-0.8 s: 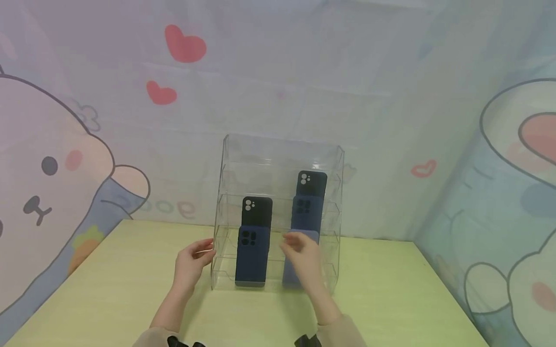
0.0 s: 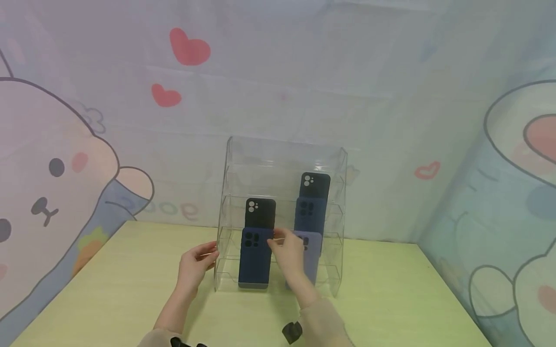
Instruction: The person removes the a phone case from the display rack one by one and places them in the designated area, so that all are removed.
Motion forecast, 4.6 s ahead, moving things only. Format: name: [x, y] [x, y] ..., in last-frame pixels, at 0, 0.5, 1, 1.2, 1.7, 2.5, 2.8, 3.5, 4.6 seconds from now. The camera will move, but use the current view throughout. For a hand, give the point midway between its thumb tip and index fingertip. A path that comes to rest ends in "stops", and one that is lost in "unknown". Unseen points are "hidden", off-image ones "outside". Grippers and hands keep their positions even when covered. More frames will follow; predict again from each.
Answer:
navy blue phone case: [255, 257] [254, 257] [253, 255] [251, 247] [234, 278] [214, 314] [211, 319] [208, 325] [208, 325]
right hand: [269, 231] [266, 232] [266, 231] [266, 228] [252, 243] [235, 273] [231, 279] [229, 294] [283, 244]

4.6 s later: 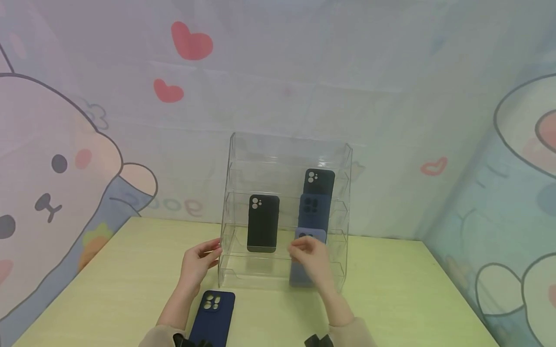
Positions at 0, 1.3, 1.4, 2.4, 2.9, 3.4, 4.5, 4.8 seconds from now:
lavender phone case: [301, 267] [307, 258] [307, 258] [303, 259] [296, 251] [271, 285] [247, 321] [248, 323]
right hand: [287, 242] [319, 231] [319, 231] [313, 233] [312, 226] [287, 249] [263, 284] [263, 287]

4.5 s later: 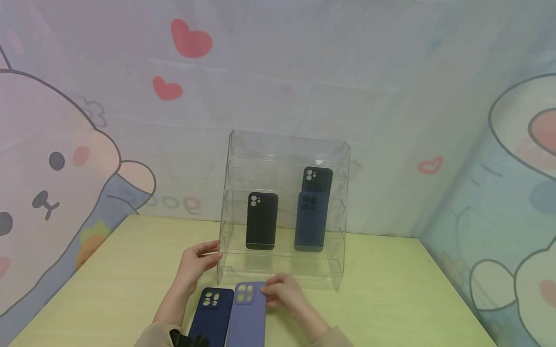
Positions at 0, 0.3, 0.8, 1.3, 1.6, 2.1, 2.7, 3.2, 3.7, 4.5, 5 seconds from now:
black phone case: [261, 221] [261, 221] [261, 221] [261, 221] [261, 221] [261, 221] [261, 222] [260, 219] [263, 219] [278, 270] [283, 298]
right hand: [262, 281] [262, 284] [262, 288] [264, 279] [271, 238] [274, 199] [272, 199] [270, 200] [273, 198] [287, 237] [294, 261]

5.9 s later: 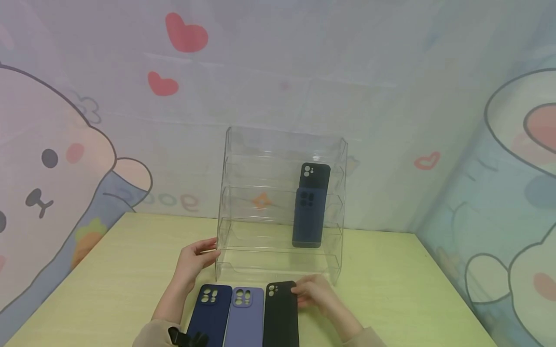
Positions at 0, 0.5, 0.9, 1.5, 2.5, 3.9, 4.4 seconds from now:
right hand: [290, 282] [289, 287] [289, 290] [300, 258] [322, 195] [314, 200] [320, 195]

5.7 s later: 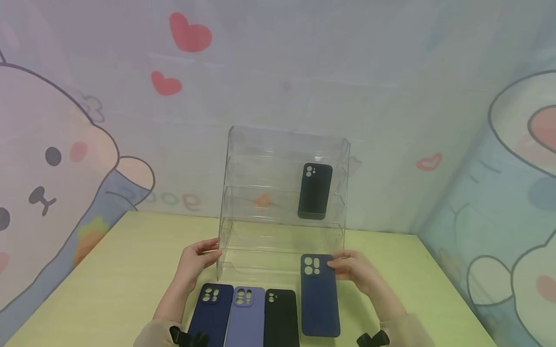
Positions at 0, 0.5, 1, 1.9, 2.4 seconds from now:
navy blue phone case: [320, 295] [318, 310] [317, 316] [316, 322] [315, 321]
right hand: [322, 255] [321, 270] [320, 280] [320, 288] [327, 253]

